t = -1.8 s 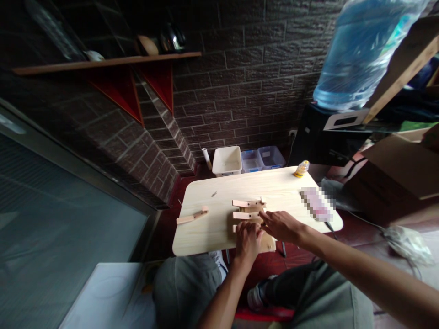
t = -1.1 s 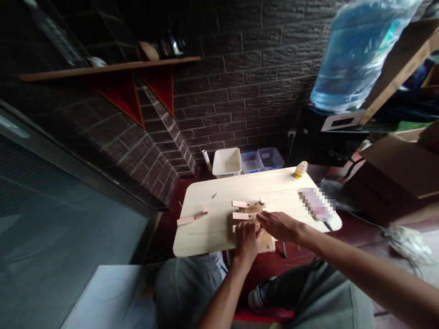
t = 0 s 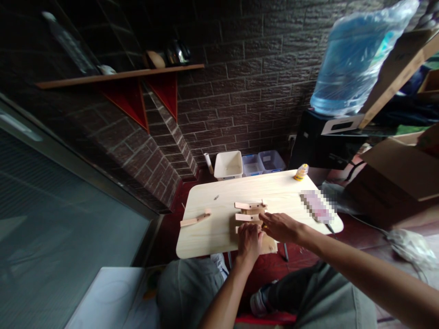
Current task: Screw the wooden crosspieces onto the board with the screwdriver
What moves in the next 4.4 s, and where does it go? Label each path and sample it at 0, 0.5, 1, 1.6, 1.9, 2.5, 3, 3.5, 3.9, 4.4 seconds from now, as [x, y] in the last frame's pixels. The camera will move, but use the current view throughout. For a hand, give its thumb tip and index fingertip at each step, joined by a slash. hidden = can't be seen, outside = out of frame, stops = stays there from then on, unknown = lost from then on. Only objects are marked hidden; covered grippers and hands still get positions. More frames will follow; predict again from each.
yellow and black screwdriver: hidden hidden hidden hidden hidden hidden hidden hidden [264, 225] [292, 208]
left hand: [261, 233]/[260, 231] [261, 233]/[260, 232] [261, 234]/[260, 231] [262, 234]/[261, 231] [255, 236]/[257, 229] [253, 234]/[252, 231] [252, 235]/[252, 231] [252, 234]/[251, 229] [251, 236]/[252, 230] [237, 219]/[239, 216]
right hand: [265, 228]/[261, 222] [263, 226]/[259, 219] [264, 227]/[263, 220] [264, 226]/[263, 220] [265, 228]/[259, 223] [263, 226]/[263, 220] [263, 227]/[262, 222] [262, 225]/[260, 220] [265, 225]/[266, 221] [295, 213]/[292, 210]

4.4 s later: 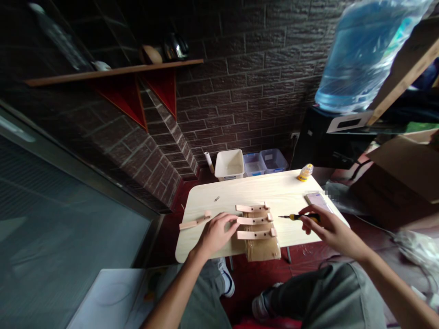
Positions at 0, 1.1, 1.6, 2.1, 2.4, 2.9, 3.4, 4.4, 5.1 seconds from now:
yellow and black screwdriver: [299, 217] [292, 224] [298, 227] [294, 223] [295, 226] [296, 235] [301, 249] [297, 244] [286, 225]
small dark screw: hidden hidden hidden [219, 195] [218, 192] [236, 209] [253, 233] [259, 230] hidden
right hand: [303, 222]/[299, 218] [294, 231]/[292, 229] [300, 234]/[298, 233] [296, 229]/[294, 229] [298, 232]/[294, 231] [302, 243]/[296, 242] [311, 261]/[305, 257] [302, 249]/[297, 244] [284, 230]/[280, 223]

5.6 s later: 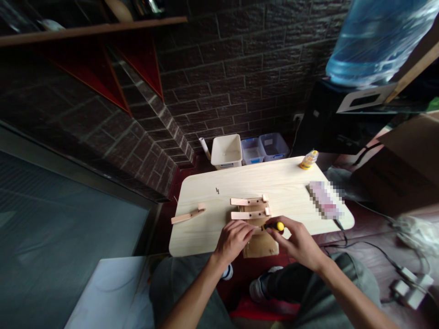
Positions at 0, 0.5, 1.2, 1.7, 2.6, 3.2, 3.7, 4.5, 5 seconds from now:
yellow and black screwdriver: [274, 227] [257, 227] [252, 235] [251, 238] [253, 238] [250, 240] [250, 242] stops
left hand: [252, 233]/[257, 231] [248, 234]/[253, 230] [243, 242]/[237, 230] [246, 240]/[244, 229] [247, 235]/[247, 230] [246, 237]/[246, 227] [246, 239]/[246, 230] [245, 240]/[245, 230] [249, 239]/[248, 232]
right hand: [274, 232]/[271, 231] [260, 230]/[258, 227] [254, 232]/[252, 233] [252, 232]/[252, 234] [252, 231]/[252, 234] [250, 230]/[247, 232] unknown

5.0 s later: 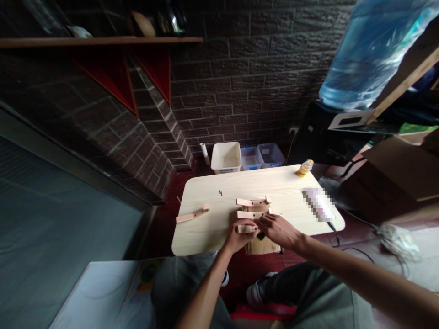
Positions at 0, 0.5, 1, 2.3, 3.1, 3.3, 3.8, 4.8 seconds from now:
yellow and black screwdriver: [261, 235] [281, 206] [265, 212] hidden hidden hidden hidden hidden
right hand: [264, 225]/[255, 224] [274, 206]/[275, 210] [261, 218]/[261, 216] unknown

